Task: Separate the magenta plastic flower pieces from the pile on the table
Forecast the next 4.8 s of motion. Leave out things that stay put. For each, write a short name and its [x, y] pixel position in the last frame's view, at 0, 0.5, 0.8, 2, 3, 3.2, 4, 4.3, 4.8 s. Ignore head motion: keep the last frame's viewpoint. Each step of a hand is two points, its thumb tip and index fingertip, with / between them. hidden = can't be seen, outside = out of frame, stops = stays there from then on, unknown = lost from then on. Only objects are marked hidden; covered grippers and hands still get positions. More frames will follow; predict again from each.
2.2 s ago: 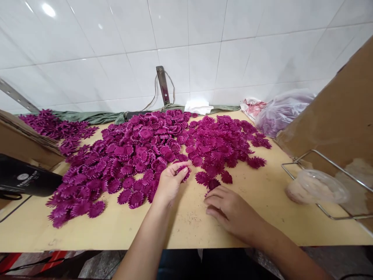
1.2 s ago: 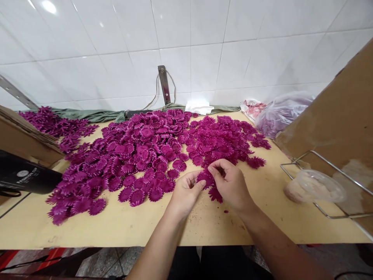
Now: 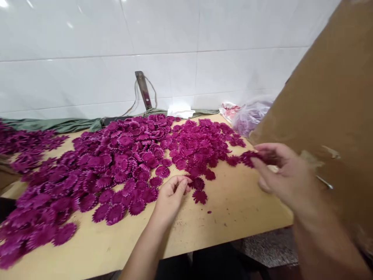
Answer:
magenta plastic flower stack: [265, 158] [281, 175] [285, 158] [186, 183] [186, 182] [185, 180] [179, 182] [184, 182] [171, 156]
left hand: [192, 179]/[191, 186] [195, 183]/[195, 185] [197, 184]/[198, 184] [185, 172]/[182, 186] [186, 178]/[186, 188] [189, 177]/[184, 186] [184, 183]/[176, 188] [186, 186]/[181, 187] [175, 159]/[172, 155]
right hand: [251, 159]/[249, 153] [281, 172]/[274, 174] [279, 156]/[273, 160] [187, 184]/[186, 186] [186, 181]/[184, 183] [185, 175]/[182, 179] [182, 171]/[184, 173] [182, 181]/[181, 186] [200, 169]/[201, 168]

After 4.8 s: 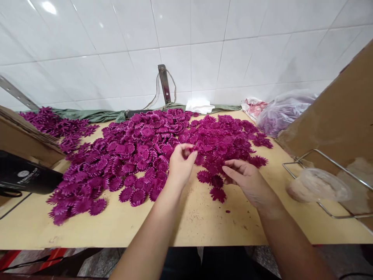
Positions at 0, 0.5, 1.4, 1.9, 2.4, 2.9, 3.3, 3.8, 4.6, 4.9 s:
magenta plastic flower stack: [226, 174] [216, 175] [206, 177] [215, 173] [214, 179] [210, 178] [241, 151] hidden hidden hidden
magenta plastic flower piece: hidden hidden hidden hidden hidden hidden [189, 170] [204, 177] [217, 160] [223, 166]
left hand: [195, 153]/[192, 149] [206, 170]/[210, 167] [200, 170]/[200, 176] [195, 169]/[197, 160] [209, 179]/[208, 182] [213, 184]/[215, 180] [192, 171]/[189, 168] [209, 171]/[206, 181] [210, 159]/[210, 153] [219, 166]/[221, 163]
right hand: [222, 167]/[222, 166] [214, 170]/[215, 170] [203, 178]/[209, 185] [209, 178]/[205, 174] [214, 175]/[214, 189] [211, 177]/[207, 184] [231, 150]/[235, 150] [202, 178]/[199, 178] [228, 148]/[230, 161] [224, 157]/[223, 165]

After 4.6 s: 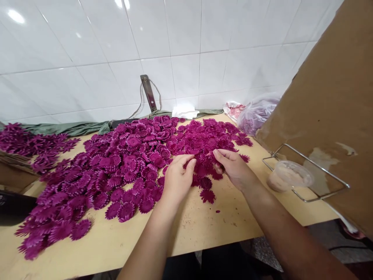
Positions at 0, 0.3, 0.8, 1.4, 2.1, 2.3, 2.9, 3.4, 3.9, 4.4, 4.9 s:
magenta plastic flower piece: [202, 162] [208, 167] [222, 141] hidden hidden hidden hidden hidden hidden hidden hidden
magenta plastic flower stack: hidden hidden hidden hidden hidden hidden [212, 170] [212, 174] [297, 170] [292, 168] [217, 176]
left hand: [196, 161]/[196, 156] [205, 168]/[206, 164] [196, 166]/[195, 176] [199, 174]/[195, 178] [186, 167]/[182, 173] [182, 163]/[178, 157] [196, 183]/[199, 180] [216, 180]/[214, 178] [218, 187]/[219, 187] [216, 187]/[220, 187] [221, 177]/[220, 174]
right hand: [210, 150]/[214, 162] [207, 159]/[208, 166] [213, 140]/[218, 138] [215, 144]/[219, 132] [213, 148]/[210, 145] [214, 154]/[210, 147] [213, 167]/[209, 164] [213, 169]/[210, 171] [294, 166]/[290, 167] [291, 162]/[286, 165] [221, 174]/[217, 176]

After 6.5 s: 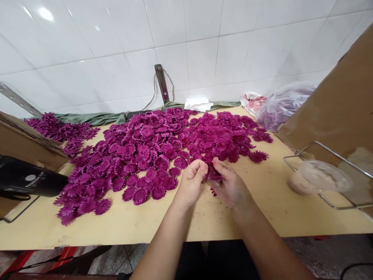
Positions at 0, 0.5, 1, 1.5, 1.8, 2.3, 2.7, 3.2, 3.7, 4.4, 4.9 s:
magenta plastic flower stack: [213, 173] [206, 167] [205, 171] [206, 170] [208, 167] [203, 173] [203, 167] [203, 169] [204, 167] [205, 168] [209, 165]
left hand: [209, 162]/[203, 175] [205, 159]/[200, 171] [206, 159]/[203, 171] [201, 159]/[203, 171] [201, 153]/[212, 159] [196, 152]/[214, 162] [207, 162]/[204, 170] [207, 165]/[206, 169] [211, 164]/[209, 165] [208, 162]/[203, 171] [208, 162]/[209, 172]
right hand: [211, 160]/[214, 172] [200, 178]/[203, 184] [205, 176]/[214, 186] [206, 167]/[211, 179] [206, 169]/[208, 181] [205, 169]/[207, 179] [208, 164]/[209, 162] [205, 169]/[198, 163] [210, 166]/[206, 162] [203, 170]/[200, 157] [207, 167]/[203, 158]

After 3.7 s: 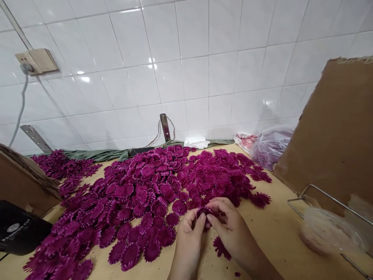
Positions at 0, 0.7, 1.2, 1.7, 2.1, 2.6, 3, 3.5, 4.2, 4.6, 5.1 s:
magenta plastic flower stack: [205, 215] [206, 216] [210, 212] [211, 215] [212, 217] [209, 213] [230, 188] hidden hidden hidden hidden
magenta plastic flower stack: hidden hidden hidden hidden hidden hidden [196, 218] [196, 217] [202, 213] [204, 218] [216, 214]
left hand: [211, 212]/[210, 212] [207, 210]/[203, 219] [208, 209]/[210, 221] [219, 218]/[213, 233] [214, 214]/[214, 230] [207, 216]/[203, 223] [201, 218]/[200, 220] [203, 217]/[202, 219] [203, 216]/[207, 211] [200, 220]/[201, 211] [210, 220]/[211, 214]
right hand: [211, 214]/[207, 208] [204, 218]/[200, 202] [208, 214]/[203, 202] [211, 203]/[207, 209] [213, 216]/[205, 209] [209, 200]/[209, 205] [225, 176]/[229, 180] [217, 183]/[222, 190] [203, 208]/[200, 198] [206, 213]/[203, 213] [213, 208]/[208, 211]

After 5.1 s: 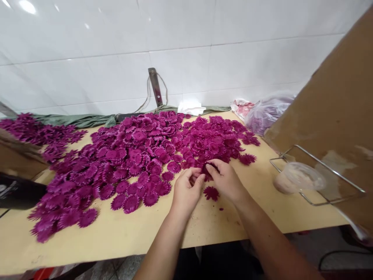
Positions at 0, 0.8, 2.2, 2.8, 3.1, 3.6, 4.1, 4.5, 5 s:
magenta plastic flower stack: [206, 170] [303, 176] [203, 171] [197, 176] [198, 176] [202, 175] [205, 171] [198, 173] [203, 173]
left hand: [201, 175]/[202, 171] [208, 181]/[212, 180] [201, 172]/[205, 173] [191, 167]/[188, 179] [197, 166]/[192, 181] [201, 171]/[201, 181] [203, 172]/[200, 180] [197, 176]/[199, 182] [197, 175]/[201, 180]
right hand: [204, 165]/[200, 168] [296, 175]/[294, 176] [203, 168]/[204, 162] [193, 179]/[190, 174] [193, 177]/[192, 180] [201, 171]/[200, 177] [203, 163]/[206, 166] [196, 169]/[198, 173] [200, 170]/[201, 170]

